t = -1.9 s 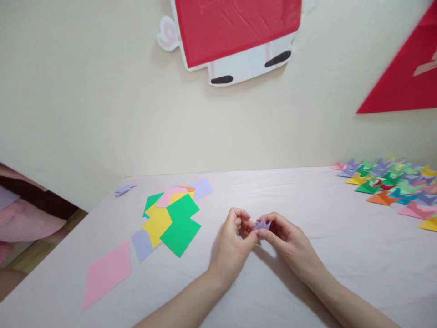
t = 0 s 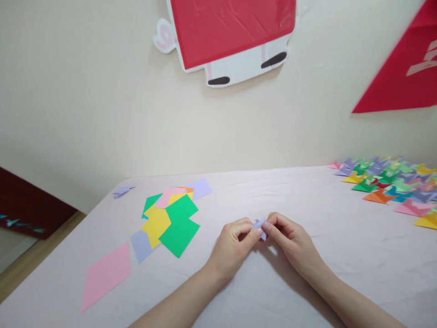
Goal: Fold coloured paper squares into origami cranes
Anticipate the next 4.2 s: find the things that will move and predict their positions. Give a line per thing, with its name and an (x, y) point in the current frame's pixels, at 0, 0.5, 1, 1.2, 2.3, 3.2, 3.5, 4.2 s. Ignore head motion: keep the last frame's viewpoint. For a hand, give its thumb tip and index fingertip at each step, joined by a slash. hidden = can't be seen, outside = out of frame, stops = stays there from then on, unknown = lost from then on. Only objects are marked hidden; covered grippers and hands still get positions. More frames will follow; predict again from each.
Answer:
lavender paper crane: (260, 227) (260, 225) (258, 221) (257, 220) (270, 236) (397, 209) (395, 209) hidden
left hand: (263, 229)/(265, 245) (266, 235)/(258, 243) (262, 223)/(264, 238) (262, 224)/(261, 236) (258, 235)/(264, 240) (256, 239)/(264, 242) stops
right hand: (264, 222)/(267, 236) (268, 218)/(270, 230) (264, 225)/(261, 232) (265, 226)/(260, 230) (282, 229)/(281, 238) (401, 212)/(396, 217) (400, 212)/(395, 213) unknown

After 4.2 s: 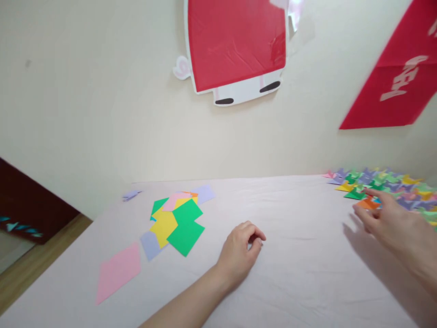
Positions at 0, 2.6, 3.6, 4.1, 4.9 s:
small pink paper square: (173, 200) hidden (258, 228) (264, 242) (262, 241)

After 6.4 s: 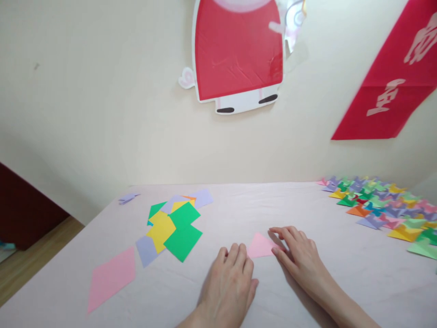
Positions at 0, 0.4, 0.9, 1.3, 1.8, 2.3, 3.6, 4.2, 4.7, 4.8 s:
small pink paper square: (260, 246) (260, 246) (260, 247) (271, 257) (266, 249) (263, 249) (264, 248) stops
left hand: (257, 278)/(249, 261) (249, 277)/(245, 261) (252, 274)/(257, 236) (280, 307)/(265, 251) (274, 301)/(260, 252) (275, 295)/(263, 253) (280, 301)/(266, 259) (266, 294)/(250, 259) (261, 291)/(246, 258) (258, 289)/(246, 251)
right hand: (275, 245)/(270, 234) (293, 244)/(282, 237) (275, 252)/(267, 252) (283, 242)/(271, 247) (277, 248)/(278, 260) (273, 245)/(266, 249) (273, 244)/(269, 251) (266, 252)/(265, 240) (294, 250)/(285, 245) (291, 247)/(282, 244)

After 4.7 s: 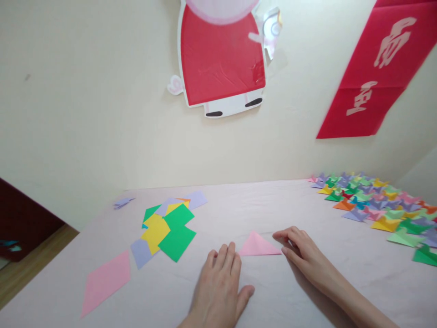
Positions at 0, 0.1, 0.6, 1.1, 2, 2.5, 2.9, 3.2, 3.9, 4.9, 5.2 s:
small pink paper square: (257, 245) (257, 245) (254, 259) (250, 246) (250, 250) (250, 246) (248, 248) (248, 248) (252, 245) (249, 252) (252, 257)
left hand: (251, 286)/(238, 255) (249, 284)/(237, 249) (252, 292)/(248, 242) (261, 308)/(251, 253) (254, 300)/(255, 265) (268, 314)/(256, 262) (267, 315)/(256, 259) (270, 312)/(255, 259) (273, 311)/(254, 261) (244, 292)/(236, 247) (245, 298)/(243, 248)
right hand: (283, 245)/(274, 241) (279, 242)/(271, 240) (267, 252)/(259, 262) (258, 239)/(261, 249) (254, 243)/(262, 251) (254, 238)/(252, 240) (253, 240)/(252, 247) (254, 241)/(252, 246) (255, 248)/(254, 240) (254, 255)/(247, 246) (253, 256)/(251, 263)

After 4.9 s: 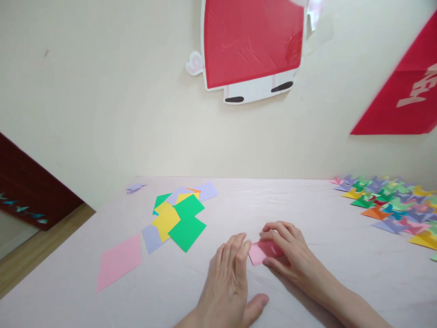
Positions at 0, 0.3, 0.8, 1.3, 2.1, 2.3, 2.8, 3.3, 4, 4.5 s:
small pink paper square: (263, 251) (267, 257) (267, 258) (261, 260) (253, 253) stops
left hand: (256, 292)/(251, 245) (258, 300)/(262, 249) (261, 288)/(273, 265) (254, 286)/(257, 285) (261, 294)/(261, 265) (258, 291)/(261, 264) (282, 324)/(261, 262) (281, 324)/(261, 262) (281, 323)/(256, 267) outside/(252, 270)
right hand: (268, 255)/(261, 245) (268, 257)/(265, 263) (273, 263)/(264, 265) (275, 267)/(275, 274) (261, 241)/(263, 247) (262, 240)/(263, 247) (261, 240)/(263, 247) (261, 239)/(263, 246) (261, 242)/(260, 242) (269, 247)/(261, 230)

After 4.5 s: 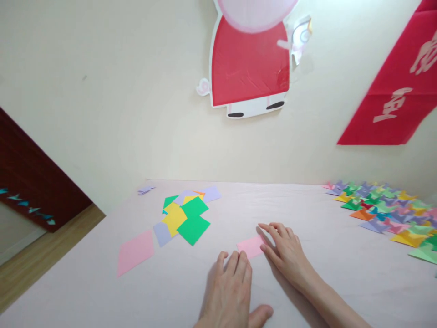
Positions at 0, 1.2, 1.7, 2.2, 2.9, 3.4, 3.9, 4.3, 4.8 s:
small pink paper square: (251, 247) (253, 213) stops
left hand: (272, 309)/(250, 261) (250, 208)/(250, 207) (254, 214)/(240, 196) (251, 216)/(250, 213) (255, 216)/(251, 215) (253, 211)/(247, 210) (252, 210)/(246, 208) (253, 212)/(249, 209) (251, 212)/(247, 203)
right hand: (265, 242)/(258, 228) (266, 208)/(266, 201) (261, 213)/(257, 211) (261, 214)/(259, 216) (258, 214)/(257, 216) (261, 213)/(259, 211) (259, 216)/(257, 211) (262, 214)/(259, 215) (258, 216)/(256, 208)

